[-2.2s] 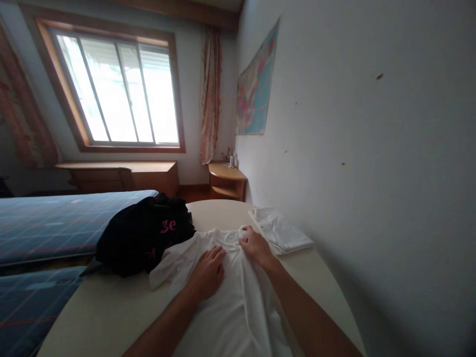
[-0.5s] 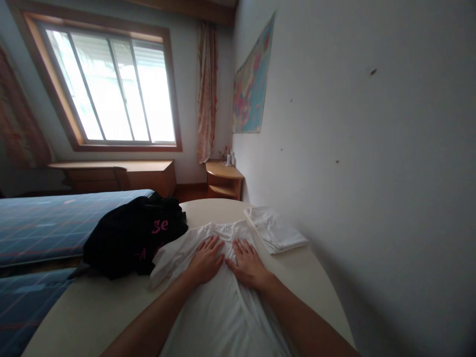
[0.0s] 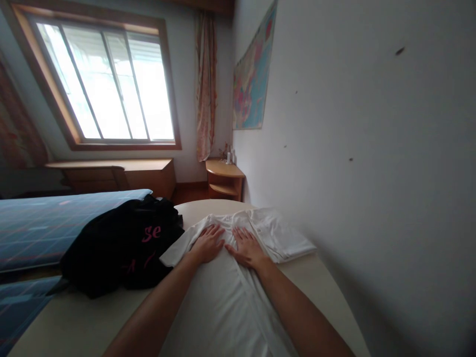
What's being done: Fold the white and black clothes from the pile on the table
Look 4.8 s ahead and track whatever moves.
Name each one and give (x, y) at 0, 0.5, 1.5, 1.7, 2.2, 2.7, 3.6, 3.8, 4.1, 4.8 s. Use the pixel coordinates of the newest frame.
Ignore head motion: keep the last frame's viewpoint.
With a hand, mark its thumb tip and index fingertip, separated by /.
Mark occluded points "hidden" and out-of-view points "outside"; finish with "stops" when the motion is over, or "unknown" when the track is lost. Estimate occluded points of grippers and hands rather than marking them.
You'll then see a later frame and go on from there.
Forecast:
white T-shirt: (223, 278) (224, 273) (221, 276) (228, 280) (225, 287) (221, 292) (221, 294) (222, 296) stops
left hand: (223, 241)/(224, 231) (216, 237)/(220, 236) (212, 249)/(212, 238) (221, 264)/(225, 254) outside/(277, 350) (230, 356)/(248, 327) outside outside outside outside
right hand: (226, 244)/(233, 230) (225, 236)/(231, 224) (228, 263)/(235, 245) (241, 261)/(242, 256) (287, 317)/(288, 314) outside/(244, 355) outside outside outside outside

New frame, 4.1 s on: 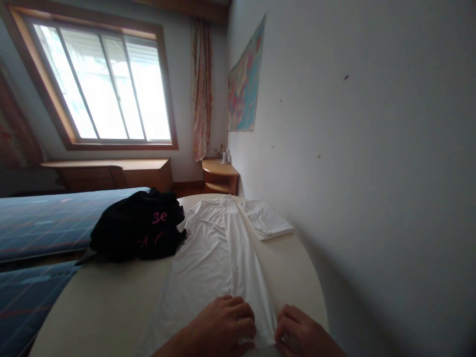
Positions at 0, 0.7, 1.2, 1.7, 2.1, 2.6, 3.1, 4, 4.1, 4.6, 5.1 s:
white T-shirt: (219, 258) (219, 260) (218, 261) (218, 261) (221, 264) (225, 262) (224, 272) (215, 267) stops
left hand: (251, 351)/(251, 339) (253, 338)/(255, 333) outside outside (230, 321)/(244, 300) (222, 300)/(232, 284) (222, 312)/(228, 287) (177, 232)/(176, 219) (177, 229)/(179, 214) (197, 247)/(207, 233) (191, 245)/(198, 245)
right hand: (284, 346)/(278, 344) (290, 338)/(271, 329) (290, 354)/(275, 351) (267, 327)/(264, 337) (255, 314)/(245, 286) (240, 258)/(238, 246) (237, 276)/(241, 263) (222, 235)/(229, 226) (223, 235)/(229, 226) (224, 232)/(226, 225) (204, 217)/(207, 217)

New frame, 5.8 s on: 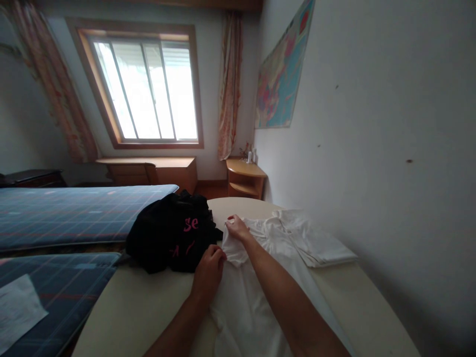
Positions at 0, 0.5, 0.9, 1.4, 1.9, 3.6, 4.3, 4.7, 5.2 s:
white T-shirt: (249, 290) (254, 292) (251, 292) (249, 292) (248, 291) (258, 286) (250, 288) (264, 286) (273, 290)
left hand: (220, 259)/(226, 261) (219, 259)/(225, 261) (218, 260)/(225, 262) (219, 255)/(223, 251) (220, 259)/(224, 249) (221, 252)/(225, 246) (229, 263)/(238, 261) (241, 267)/(248, 258) (257, 306)/(265, 281)
right hand: (227, 220)/(229, 219) (235, 230)/(229, 226) (222, 243)/(222, 229) (230, 244)/(232, 235) (236, 243)/(241, 231) (226, 353)/(224, 353) (227, 237)/(227, 226) (251, 226)/(246, 220) (260, 234)/(254, 227)

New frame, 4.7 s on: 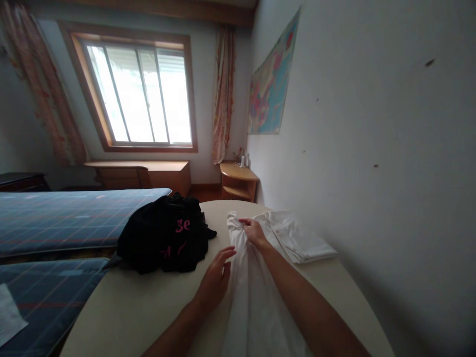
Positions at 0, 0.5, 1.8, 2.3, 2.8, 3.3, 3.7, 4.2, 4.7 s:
white T-shirt: (253, 283) (261, 286) (243, 266) (256, 275) (253, 280) stops
left hand: (230, 264)/(238, 256) (245, 300)/(253, 277) (218, 310)/(221, 277) (228, 281)/(226, 276) (247, 345)/(257, 311) outside/(264, 327) (235, 351)/(247, 298) (222, 319)/(230, 290) outside/(252, 330)
right hand: (241, 226)/(237, 221) (250, 234)/(245, 228) (240, 293)/(236, 275) outside/(220, 312) (266, 290)/(259, 278) (260, 301)/(248, 294) (248, 286)/(240, 272) (246, 273)/(240, 262) (257, 299)/(247, 275)

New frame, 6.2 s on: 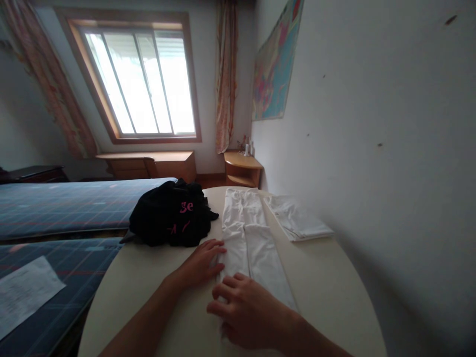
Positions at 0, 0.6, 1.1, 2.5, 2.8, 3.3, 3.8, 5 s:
left hand: (220, 266)/(226, 253) (231, 286)/(243, 270) (248, 335)/(256, 337) outside/(271, 355) outside (270, 356)/(284, 312) (274, 332)/(285, 319) (252, 303)/(263, 275)
right hand: (221, 336)/(218, 315) (239, 318)/(238, 319) (260, 279)/(252, 279) (262, 278)/(252, 271) (257, 265)/(247, 254) (255, 263)/(250, 249) (251, 263)/(248, 244) (254, 227)/(252, 224)

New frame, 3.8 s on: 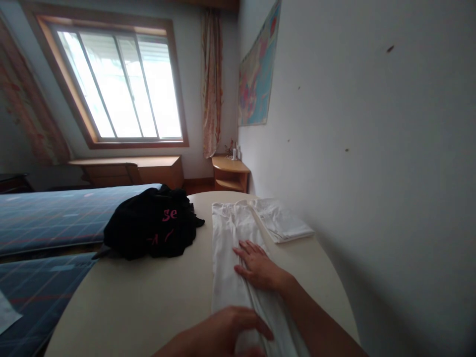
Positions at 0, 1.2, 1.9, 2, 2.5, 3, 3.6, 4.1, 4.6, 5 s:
white T-shirt: (235, 266) (240, 263) (240, 262) (240, 261) (234, 255) (237, 256) (238, 260) (236, 263) stops
left hand: (257, 338)/(268, 322) (237, 310)/(247, 280) (236, 311)/(249, 281) (237, 313)/(249, 281) (229, 295)/(240, 272) (230, 311)/(242, 273) (233, 349)/(244, 309) outside (216, 351)/outside outside/(221, 355)
right hand: (236, 268)/(234, 249) (240, 231)/(238, 228) (241, 224)/(239, 226) (236, 229)/(235, 225) (223, 228)/(230, 216) (228, 229)/(233, 219) (256, 347)/(242, 300) (254, 348)/(240, 323) (250, 348)/(237, 326) (247, 356)/(240, 331)

